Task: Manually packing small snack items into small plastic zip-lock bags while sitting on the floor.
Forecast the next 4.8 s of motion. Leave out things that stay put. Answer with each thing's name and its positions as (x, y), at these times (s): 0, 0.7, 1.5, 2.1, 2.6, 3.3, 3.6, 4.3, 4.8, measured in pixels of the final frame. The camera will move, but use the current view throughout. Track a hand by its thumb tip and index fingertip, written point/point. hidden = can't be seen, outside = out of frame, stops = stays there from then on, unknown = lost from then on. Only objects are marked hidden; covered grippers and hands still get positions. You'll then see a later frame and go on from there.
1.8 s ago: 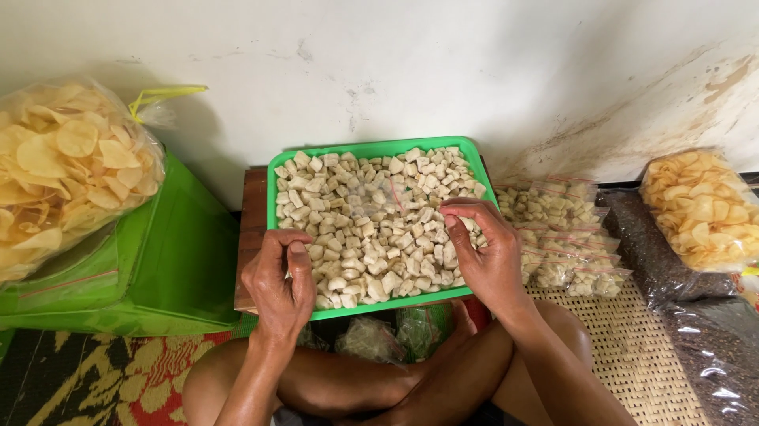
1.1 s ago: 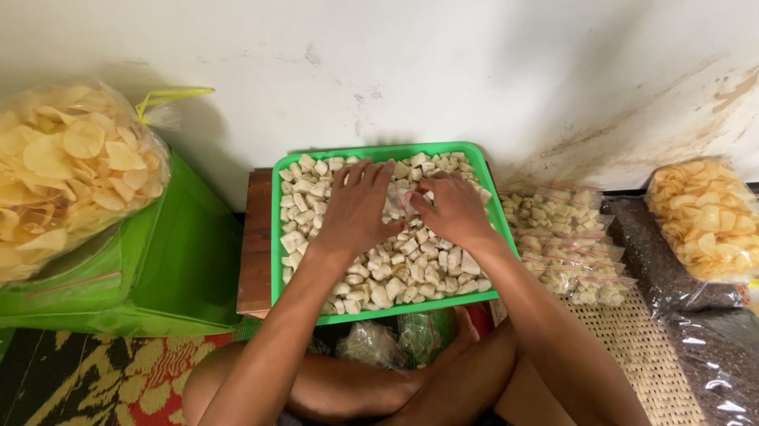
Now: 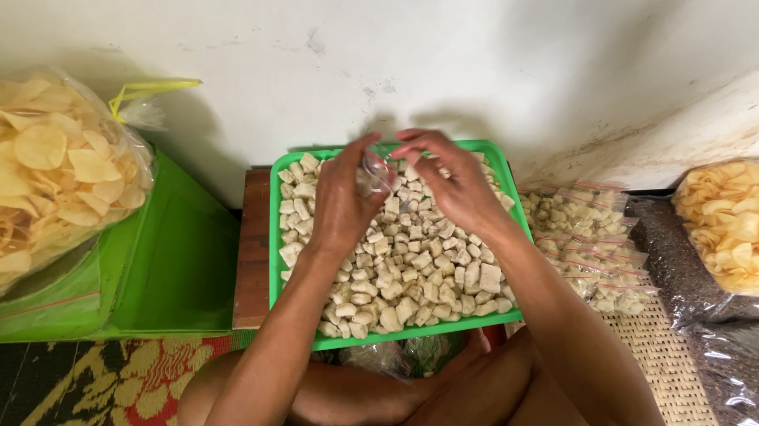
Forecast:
small clear zip-lock bag with red seal: (377, 174) (346, 170) (347, 170) (358, 174) (369, 178) (370, 177) (374, 181) (372, 178) (364, 180)
handful of pale snack cubes: hidden (386, 211) (401, 179) (378, 156) (396, 169) (420, 140) (375, 183) (367, 184) hidden
left hand: (390, 185)/(376, 134) (375, 165)/(356, 142) (369, 169)/(352, 139) (379, 179)/(366, 146) (388, 185)/(373, 148) (391, 183)/(370, 149) (392, 186)/(372, 151) (392, 190)/(370, 145) (388, 188)/(368, 145)
right hand: (409, 155)/(393, 151) (386, 221)/(376, 200) (396, 190)/(384, 172) (364, 169)/(369, 149) (391, 173)/(387, 163) (387, 141)/(397, 145) (373, 146)/(375, 150) (382, 143)/(366, 132) (357, 155)/(348, 127)

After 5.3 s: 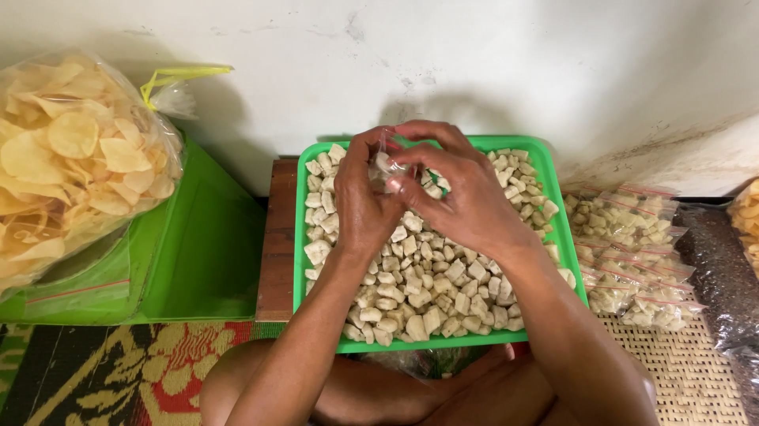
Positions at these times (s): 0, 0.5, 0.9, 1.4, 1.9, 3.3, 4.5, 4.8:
small clear zip-lock bag with red seal: (387, 168) (394, 164) (395, 163) (395, 165) (378, 150) (381, 154) (421, 181) (391, 163)
handful of pale snack cubes: hidden hidden hidden hidden (456, 158) (426, 173) (426, 177) (396, 153)
left hand: (414, 166)/(395, 133) (429, 171)/(391, 118) (425, 168)/(396, 124) (424, 170)/(399, 124) (392, 151)/(373, 126) (396, 160)/(374, 126) (439, 200)/(420, 168) (412, 167)/(388, 126)
right hand: (392, 186)/(388, 163) (411, 158)/(402, 154) (413, 151)/(405, 146) (409, 166)/(402, 168) (454, 165)/(458, 153) (421, 188)/(419, 180) (456, 106)/(429, 97) (426, 138)/(421, 135)

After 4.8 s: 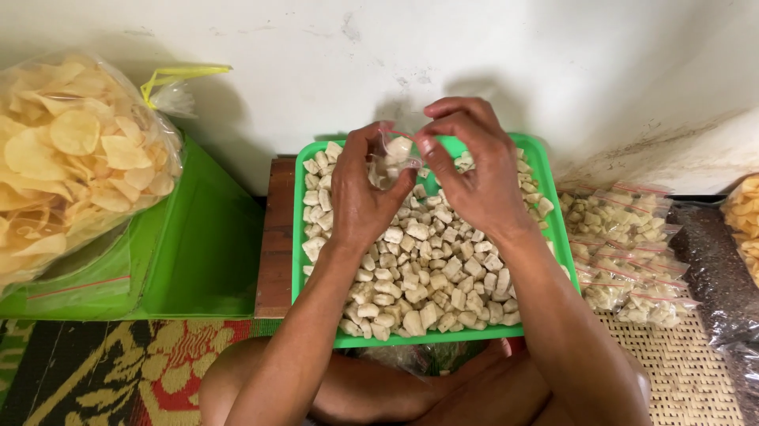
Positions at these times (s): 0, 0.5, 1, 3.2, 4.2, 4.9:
small clear zip-lock bag with red seal: (393, 160) (395, 161) (395, 165) (422, 183) (394, 164) (389, 168)
right hand: (427, 134)/(423, 131) (401, 164)/(395, 142) (406, 170)/(408, 165) (441, 172)/(437, 173) (450, 193)/(440, 178) (436, 205)/(433, 194)

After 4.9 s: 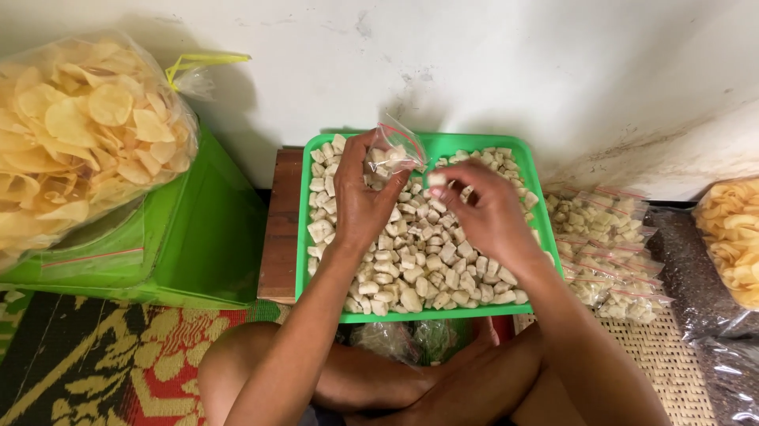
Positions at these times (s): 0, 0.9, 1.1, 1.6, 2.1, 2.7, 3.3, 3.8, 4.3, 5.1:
small clear zip-lock bag with red seal: (394, 153) (403, 166) (402, 170) (400, 168) (402, 164) (401, 161) (388, 157) (392, 161) (402, 170) (406, 177)
pale snack cube: (436, 179) (405, 161) (405, 165) (402, 175) (409, 163) (402, 160) (387, 157) (387, 166) hidden hidden
pale snack cube: hidden hidden hidden hidden hidden hidden (418, 194) (440, 157) hidden hidden
left hand: (413, 163)/(390, 137) (427, 175)/(406, 137) (433, 181)/(406, 134) (423, 181)/(400, 132) (426, 178)/(400, 134) (417, 175)/(403, 144) (411, 168)/(387, 140) (418, 164)/(395, 155) (426, 174)/(416, 164) (395, 157)/(414, 161)
right hand: (436, 190)/(433, 180) (403, 173)/(400, 147) (418, 155)/(401, 146) (412, 163)/(409, 162) (430, 150)/(418, 145) (443, 150)/(430, 140) (423, 208)/(422, 189) (442, 171)/(439, 146) (433, 160)/(411, 150) (427, 172)/(414, 169)

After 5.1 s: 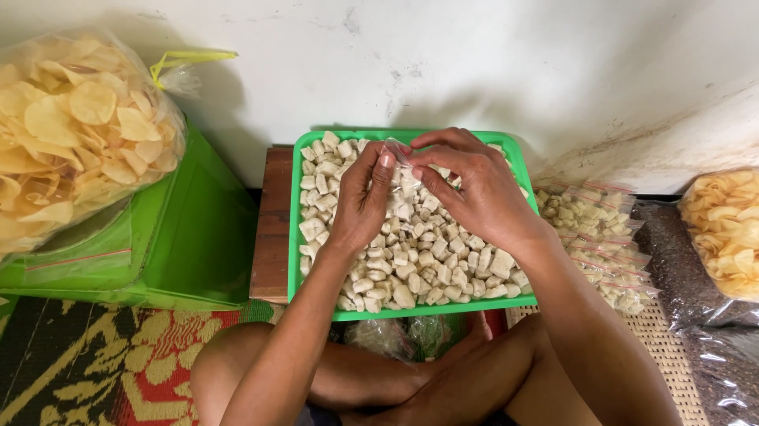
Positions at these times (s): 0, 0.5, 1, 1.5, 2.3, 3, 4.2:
small clear zip-lock bag with red seal: (401, 174) (398, 181) (403, 164) (406, 164) (371, 155) (387, 161) (402, 174)
left hand: (389, 154)/(408, 158) (392, 155)/(411, 159) (421, 188)/(400, 133) (406, 166)/(402, 152) (395, 157)/(367, 138) (398, 168)/(388, 149) (409, 176)/(411, 161)
right hand: (421, 169)/(409, 166) (415, 181)/(406, 180) (420, 170)/(430, 161) (427, 157)/(424, 154) (421, 194)/(414, 184) (427, 177)/(427, 170) (423, 164)/(418, 163)

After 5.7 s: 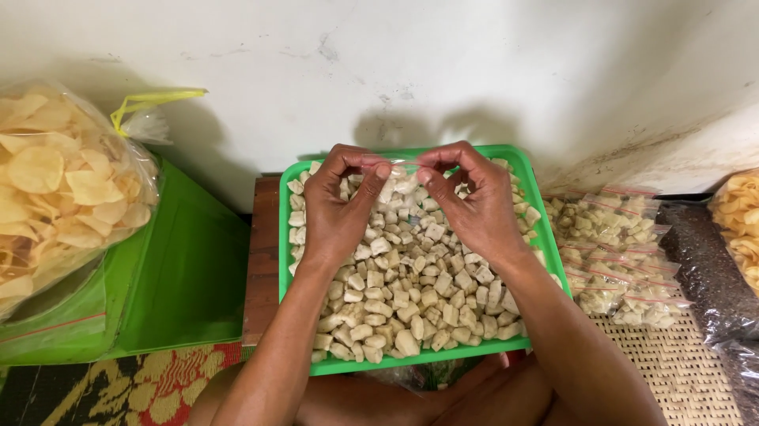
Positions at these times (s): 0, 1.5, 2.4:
small clear zip-lock bag with red seal: (398, 187) (403, 201) (401, 202)

